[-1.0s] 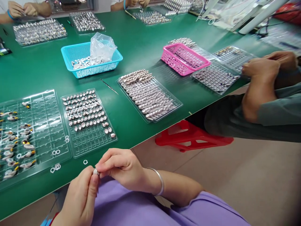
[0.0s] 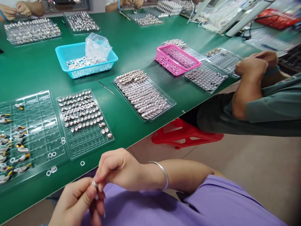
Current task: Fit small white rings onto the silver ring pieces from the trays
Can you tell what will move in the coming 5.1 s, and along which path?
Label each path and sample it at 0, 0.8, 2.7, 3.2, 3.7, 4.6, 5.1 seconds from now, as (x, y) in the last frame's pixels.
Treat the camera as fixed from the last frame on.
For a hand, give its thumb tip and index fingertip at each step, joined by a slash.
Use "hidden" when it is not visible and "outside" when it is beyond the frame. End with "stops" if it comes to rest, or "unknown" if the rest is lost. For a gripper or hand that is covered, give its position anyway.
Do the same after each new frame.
small white bird figurine: (95, 186) (95, 156) (129, 73) (128, 73) hidden hidden hidden
bird figurine with black and yellow head: (19, 107) (19, 107) (19, 107) (19, 107) (19, 107) (19, 107) (42, 127)
left hand: (101, 185)/(103, 201) (99, 162)/(100, 165) unknown
right hand: (95, 182)/(97, 187) (97, 164)/(95, 155) (131, 74)/(129, 76) (130, 75)/(128, 73) (122, 83)/(118, 85) (83, 140)/(82, 142) (84, 150)/(82, 152)

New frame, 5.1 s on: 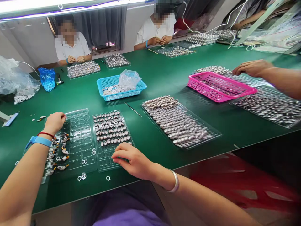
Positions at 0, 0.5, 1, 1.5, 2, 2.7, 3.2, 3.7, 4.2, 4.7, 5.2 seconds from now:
bird figurine with black and yellow head: (82, 135) (106, 163) (112, 169) (115, 175) (113, 174) hidden hidden (126, 178) (125, 180) (125, 180) (133, 180)
left hand: (69, 117)/(67, 114) (104, 161)/(109, 161) (107, 174)/(112, 168) (111, 178)/(118, 175) (108, 177)/(110, 175) (113, 172)/(113, 176) (115, 174)/(113, 182) (116, 177)/(114, 184) (119, 179)/(120, 181) (117, 177)/(116, 182) (116, 176)/(115, 183)
right hand: (114, 160)/(112, 162) (110, 164)/(104, 160) (112, 180)/(114, 165) (112, 185)/(116, 175) (118, 174)/(114, 174) (118, 171)/(119, 175) (120, 176)/(119, 178) (121, 177)/(122, 179) (121, 177)/(126, 181) (122, 176)/(126, 179) (125, 179)/(126, 182)

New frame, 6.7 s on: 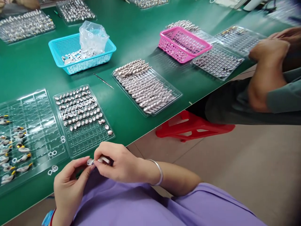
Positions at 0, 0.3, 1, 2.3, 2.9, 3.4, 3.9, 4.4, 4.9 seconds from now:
bird figurine with black and yellow head: (104, 160) (101, 160) (100, 161) (93, 164) (91, 161) (96, 163) (96, 162) (96, 166) (97, 165)
silver oval ring piece: (90, 162) (90, 163) (91, 164) (88, 162) (90, 158) (99, 161) (96, 161) (97, 163) (98, 165)
left hand: (92, 167)/(89, 160) (91, 168)/(90, 161) (91, 168)/(90, 161) (86, 163)/(93, 158) (86, 161)/(86, 161) (91, 163)/(89, 167) (93, 164)/(91, 169) (94, 162)/(89, 163) (95, 170)/(93, 164)
right hand: (97, 163)/(99, 166) (94, 163)/(98, 165) (94, 163)/(97, 166) (92, 165)/(87, 163) (94, 168)/(92, 158) (94, 175)/(94, 161) (92, 180)/(95, 161) (92, 173)/(91, 171) (95, 181)/(94, 165)

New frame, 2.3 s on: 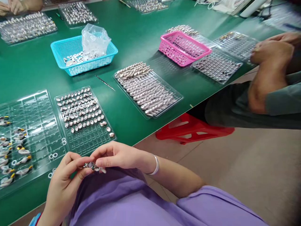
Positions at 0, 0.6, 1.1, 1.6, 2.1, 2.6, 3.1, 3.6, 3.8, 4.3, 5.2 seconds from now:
silver oval ring piece: (91, 165) (93, 161) (102, 164) (99, 164) (100, 166) (101, 169) (101, 170) (101, 171) (101, 172) (98, 169) (93, 170)
left hand: (88, 166)/(95, 160) (88, 164)/(88, 164) (93, 166)/(91, 170) (95, 167)/(92, 173) (96, 165)/(91, 166) (97, 173)/(94, 167) (96, 177)/(96, 169) (96, 177)/(97, 169) (95, 177)/(97, 171) (95, 175)/(95, 168) (91, 178)/(93, 169)
right hand: (95, 168)/(89, 167) (97, 172)/(94, 160) (97, 179)/(96, 165) (95, 185)/(97, 164) (94, 177)/(93, 174) (97, 185)/(96, 168) (96, 173)/(100, 170) (94, 175)/(100, 167) (97, 170)/(101, 168) (100, 177)/(99, 169) (98, 172)/(95, 172)

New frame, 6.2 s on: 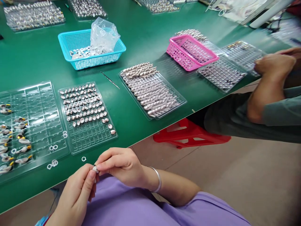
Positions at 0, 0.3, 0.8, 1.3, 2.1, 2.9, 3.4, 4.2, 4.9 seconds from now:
bird figurine with black and yellow head: (95, 170) (96, 171) (95, 171) (96, 172) (97, 176) (96, 178) (96, 181) (99, 189) (100, 190)
silver oval ring piece: (95, 169) (96, 170) (95, 171) (96, 171) (97, 174) (95, 177) (96, 178) (99, 185) (100, 186)
left hand: (95, 170)/(95, 193) (96, 173)/(97, 191) (96, 173)/(96, 193) (95, 173)/(96, 193) (99, 176)/(98, 196) (96, 179)/(92, 202) (98, 178)/(94, 199) (103, 183)/(100, 203) (104, 185)/(106, 204)
right hand: (101, 170)/(98, 173) (101, 170)/(98, 175) (100, 171)/(97, 177) (101, 172)/(98, 176) (98, 173)/(99, 179) (99, 172)/(98, 182) (100, 172)/(99, 184) (100, 189)/(104, 185) (100, 192)/(102, 182)

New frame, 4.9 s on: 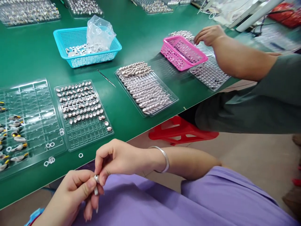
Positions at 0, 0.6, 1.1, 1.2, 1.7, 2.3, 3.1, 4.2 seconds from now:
bird figurine with black and yellow head: (96, 183) (92, 167) (91, 168) (91, 168) (92, 172) (92, 174) stops
silver oval ring piece: (97, 179) (93, 163) (91, 164) (91, 165) (92, 168) (92, 170) stops
left hand: (101, 178)/(102, 196) (93, 162)/(96, 176) (93, 166)/(96, 178) (93, 167)/(96, 179) (95, 170)/(96, 184) (97, 172)/(95, 188) (94, 175)/(95, 190) (95, 170)/(93, 188)
right hand: (97, 184)/(98, 176) (94, 169)/(91, 160) (95, 164)/(86, 162) (96, 165)/(86, 164) (97, 166)/(87, 170) (97, 166)/(89, 171) (92, 178)/(91, 173) (95, 172)/(90, 172)

